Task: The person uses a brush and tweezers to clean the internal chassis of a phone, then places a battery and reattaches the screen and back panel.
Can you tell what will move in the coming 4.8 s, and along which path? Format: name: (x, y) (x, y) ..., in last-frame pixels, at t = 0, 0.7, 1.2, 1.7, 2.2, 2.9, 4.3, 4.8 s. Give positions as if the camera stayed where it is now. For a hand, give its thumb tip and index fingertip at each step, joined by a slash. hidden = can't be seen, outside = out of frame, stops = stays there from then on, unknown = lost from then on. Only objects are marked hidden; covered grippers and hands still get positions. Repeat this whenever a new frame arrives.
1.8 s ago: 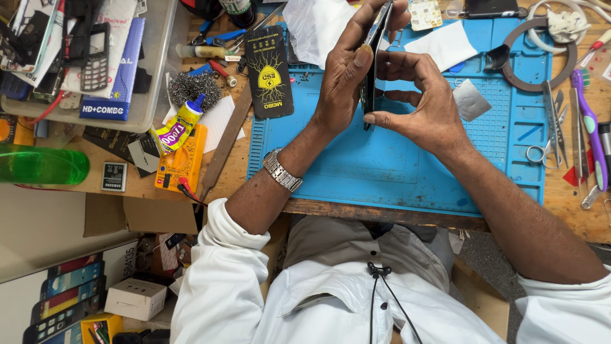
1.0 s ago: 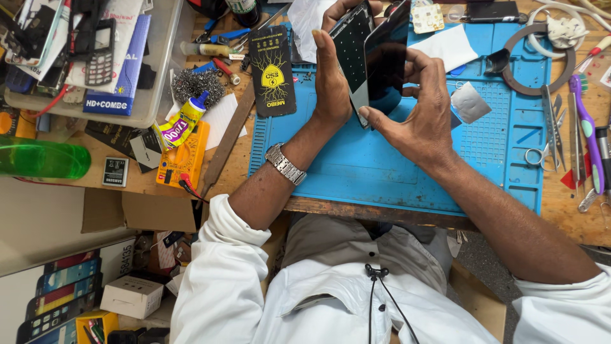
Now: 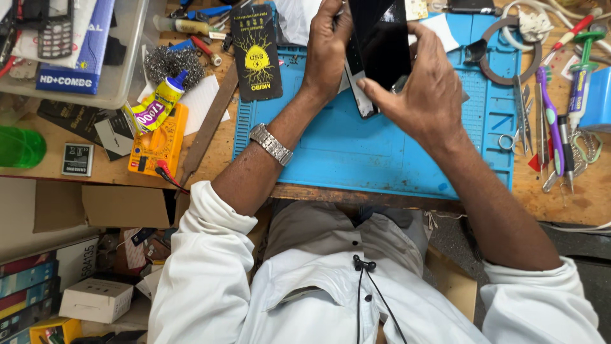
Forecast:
black phone screen panel: (382, 40) (375, 53) (377, 48) (374, 37) (371, 12) (366, 13) (358, 1) (353, 6)
phone chassis with battery: (361, 76) (374, 97) (375, 95) (374, 83) (376, 71) (374, 73) (372, 76) (374, 79)
left hand: (349, 8)/(358, 2) (350, 15)/(337, 46) (352, 13)/(361, 24) (347, 8)/outside outside outside outside outside
right hand: (363, 82)/(410, 29) (413, 78)/(417, 38) (393, 86)/(398, 53) (393, 66)/(398, 32) (390, 63)/(400, 10) (388, 62)/(400, 12) (389, 70)/(387, 48) (386, 78)/(388, 59)

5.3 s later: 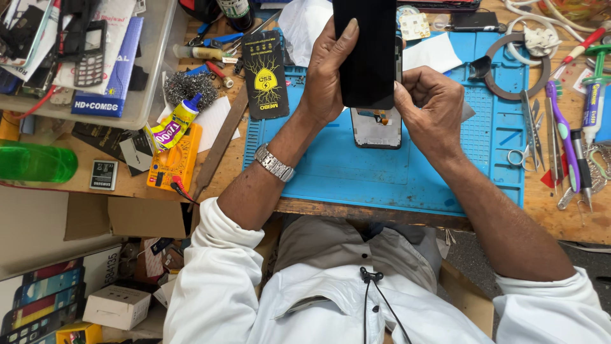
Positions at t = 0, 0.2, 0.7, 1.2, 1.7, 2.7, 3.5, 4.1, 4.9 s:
black phone screen panel: (367, 48) (370, 46) (386, 40) (395, 44) (393, 44) (425, 40) (429, 50) (410, 142) (413, 95)
phone chassis with battery: (377, 115) (378, 116) (383, 119) (386, 124) (382, 125) (378, 92) (379, 59) (417, 73) (424, 71)
left hand: (350, 30)/(376, 15) (356, 31)/(379, 16) (367, 31)/(389, 16) (372, 36)/(397, 31) (374, 39)/(398, 41) (381, 64)/(379, 47) (374, 51)/(373, 35) (397, 95)/(408, 87) (392, 83)/(403, 58)
right hand: (391, 85)/(392, 85) (393, 84)/(393, 83) (402, 78)/(401, 80) (407, 73)/(403, 72) (404, 72)/(408, 73) (434, 56)/(432, 70) (422, 76)/(428, 78) (422, 108)/(428, 105) (415, 101)/(427, 96)

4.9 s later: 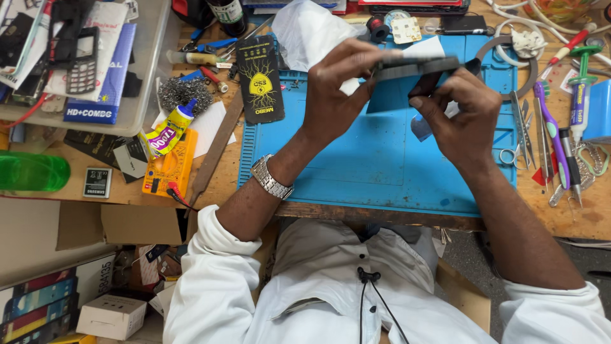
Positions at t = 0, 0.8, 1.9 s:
black phone screen panel: (406, 91) (390, 56) hidden
phone chassis with battery: (416, 67) (388, 60) (369, 70)
left hand: (385, 79)/(395, 54) (370, 35)/(381, 19) (336, 36)/(399, 36)
right hand: (409, 97)/(420, 91) (399, 78)/(415, 64) (388, 75)/(387, 66)

